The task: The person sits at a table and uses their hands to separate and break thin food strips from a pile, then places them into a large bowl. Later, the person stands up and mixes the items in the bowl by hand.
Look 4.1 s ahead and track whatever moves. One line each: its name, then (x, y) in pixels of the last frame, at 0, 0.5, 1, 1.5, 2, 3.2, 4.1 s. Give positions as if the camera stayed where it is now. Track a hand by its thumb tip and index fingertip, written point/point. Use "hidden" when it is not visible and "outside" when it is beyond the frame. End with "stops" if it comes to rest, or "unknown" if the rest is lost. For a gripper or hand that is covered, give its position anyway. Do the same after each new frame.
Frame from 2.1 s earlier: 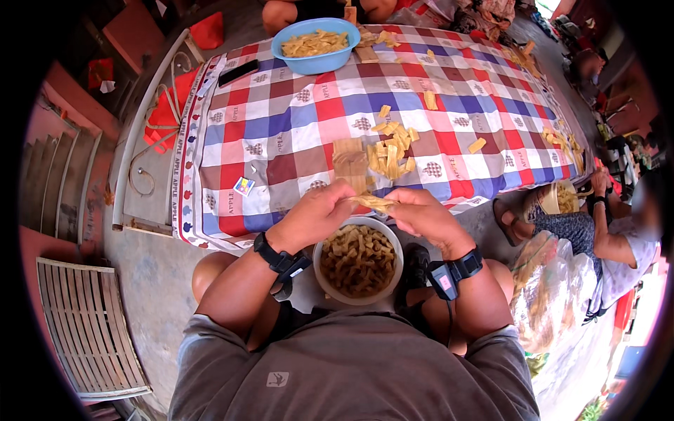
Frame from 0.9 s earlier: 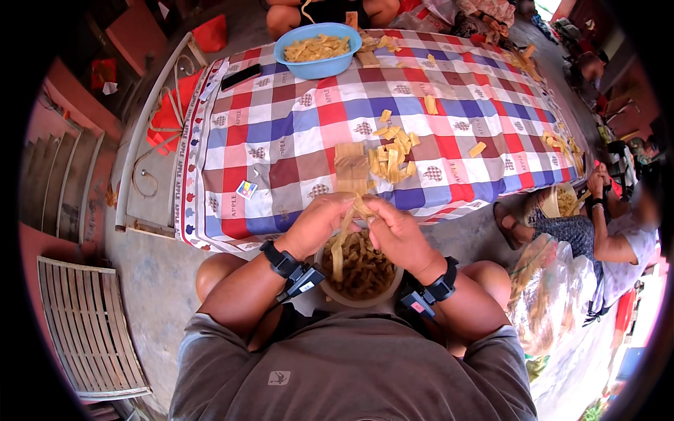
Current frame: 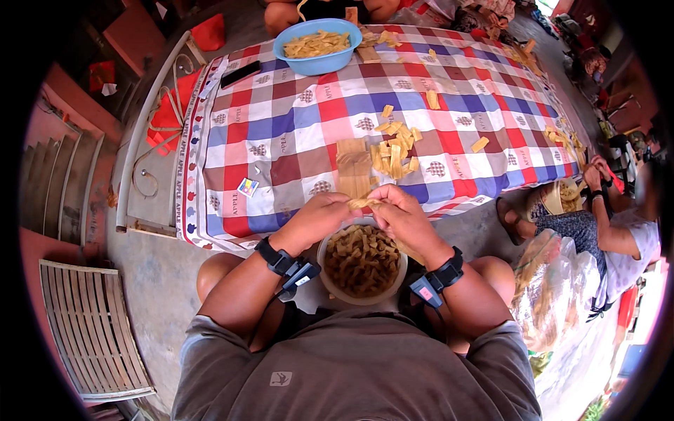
thin yellow food strip: (363, 203) (372, 205) (367, 206) (357, 203) (373, 215) (363, 219) (363, 221)
left hand: (350, 209)/(360, 213) (365, 223)/(372, 228) (358, 217)/(364, 227) (360, 208)/(377, 201) (370, 212)/(382, 200) (361, 205)/(370, 196) (370, 223)/(380, 222)
right hand: (376, 206)/(371, 199) (386, 194)/(388, 186) (388, 199)/(380, 195) (370, 207)/(362, 207) (370, 206)/(357, 220) (371, 208)/(375, 203) (377, 221)/(369, 192)

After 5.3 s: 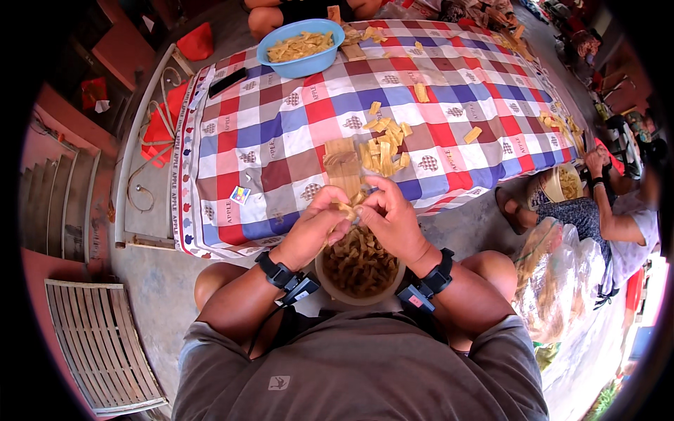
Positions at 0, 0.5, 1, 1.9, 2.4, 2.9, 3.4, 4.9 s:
thin yellow food strip: (351, 208) (365, 205) (352, 213) (346, 235) (353, 224) (349, 219) (350, 194) (374, 232)
left hand: (344, 215)/(347, 202) (353, 224)/(356, 180) (364, 225)/(368, 218) (352, 220)/(357, 223) (353, 218)/(361, 215) (346, 199)/(348, 198) (340, 191)/(341, 187) (338, 233)/(344, 227)
right hand: (361, 210)/(366, 187) (379, 190)/(380, 197) (358, 210)/(363, 212) (352, 241)/(359, 236) (353, 238)/(363, 239) (359, 225)/(367, 227) (363, 191)/(364, 190) (377, 182)/(371, 191)

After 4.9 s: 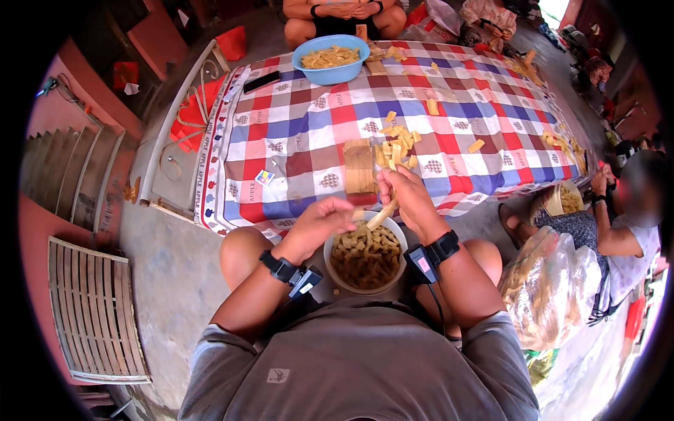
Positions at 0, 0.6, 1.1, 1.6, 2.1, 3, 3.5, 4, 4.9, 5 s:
thin yellow food strip: (380, 216) (384, 248) (375, 219) (360, 234) (330, 245) (358, 204) (369, 197) (366, 191) (354, 196) (354, 196)
left hand: (349, 213)/(355, 210) (383, 254)/(393, 254) (350, 236)/(358, 218) (333, 240)/(363, 245) (322, 231)/(346, 224) (348, 212)/(358, 216) (353, 205)/(355, 199) (346, 200)/(358, 193) (348, 179)/(365, 177) (348, 179)/(365, 177)
right hand: (386, 172)/(381, 180) (386, 219)/(365, 220) (403, 220)/(399, 213) (385, 250)/(389, 247) (343, 261)/(337, 256) (381, 210)/(369, 196) (383, 197)/(378, 197) (383, 194)/(376, 194) (364, 195)/(364, 191) (365, 193)/(365, 189)

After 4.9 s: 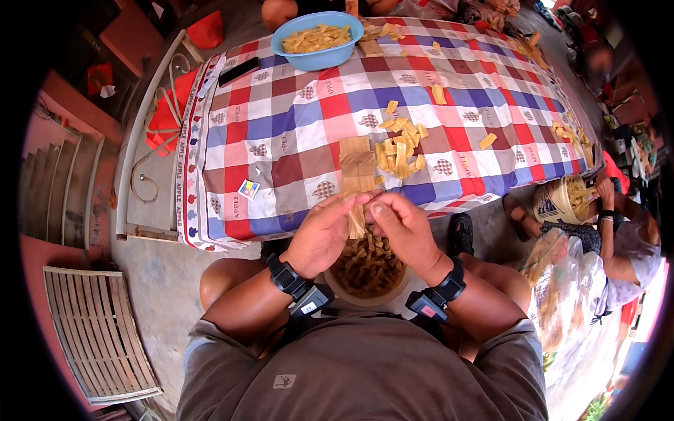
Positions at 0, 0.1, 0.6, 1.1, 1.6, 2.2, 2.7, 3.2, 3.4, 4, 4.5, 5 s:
thin yellow food strip: (357, 219) (357, 218) (371, 214) (376, 218) (377, 212) (368, 214) (365, 213) (372, 223) (369, 225) (362, 220) (371, 231) (379, 230)
left hand: (349, 200)/(370, 196) (350, 200)/(370, 196) (363, 207)/(379, 203) (372, 220)/(385, 212) (369, 220)/(383, 201) (364, 215)/(374, 206) (367, 222)/(373, 215) (369, 231)/(381, 227) (367, 231)/(375, 227) (362, 217)/(362, 211) (364, 231)/(375, 219) (371, 241)/(381, 219)
right hand: (369, 216)/(368, 210) (370, 213)/(369, 206) (382, 201)/(372, 196) (374, 209)/(367, 223) (386, 203)/(383, 206) (378, 218)/(379, 209) (380, 218)/(379, 202) (380, 234)/(370, 206) (378, 234)/(370, 201) (372, 219)/(372, 207) (381, 227)/(382, 226) (389, 223)/(392, 228)

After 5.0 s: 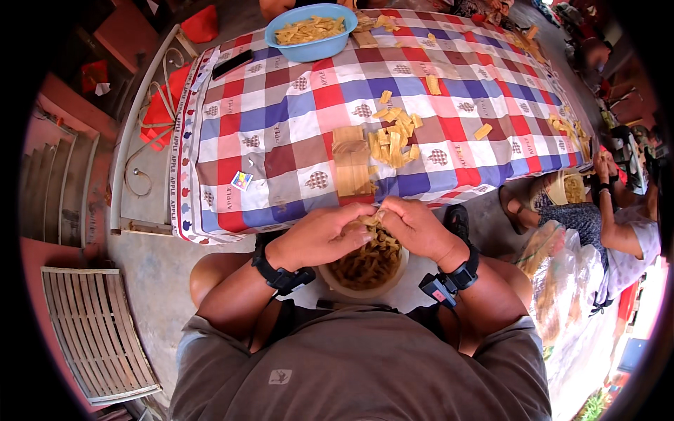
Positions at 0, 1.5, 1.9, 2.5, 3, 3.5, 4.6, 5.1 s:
thin yellow food strip: (372, 220) (360, 199) (358, 222) (363, 219) hidden hidden hidden hidden
left hand: (364, 232)/(375, 209) (343, 196)/(353, 191) (362, 205)/(370, 210) (358, 204)/(365, 211) (366, 219)/(364, 235) (338, 225)/(336, 222) (317, 243)/(310, 236) (333, 229)/(327, 223)
right hand: (382, 213)/(385, 218) (373, 210)/(369, 225) (363, 226)/(364, 237) (373, 215)/(375, 219) (371, 231)/(370, 216) (382, 246)/(380, 230) (377, 239)/(381, 230) (361, 241)/(371, 233)

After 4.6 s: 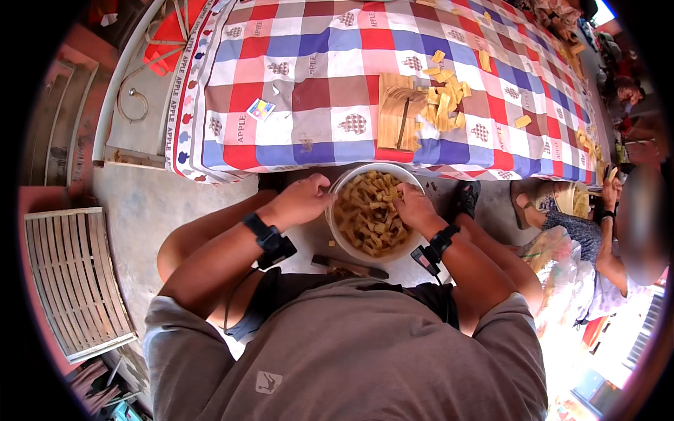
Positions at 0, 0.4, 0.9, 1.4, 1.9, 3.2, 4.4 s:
left hand: (335, 195)/(326, 185) (348, 182)/(341, 174) (345, 183)/(341, 172) (344, 185)/(340, 176) (346, 188)/(339, 180) (348, 184)/(343, 176) (347, 186)/(341, 172)
right hand: (393, 201)/(398, 192) (375, 200)/(384, 193) (362, 216)/(366, 208) (375, 216)/(371, 206) (373, 220)/(374, 217) (364, 237)/(357, 223) (372, 227)/(371, 221)

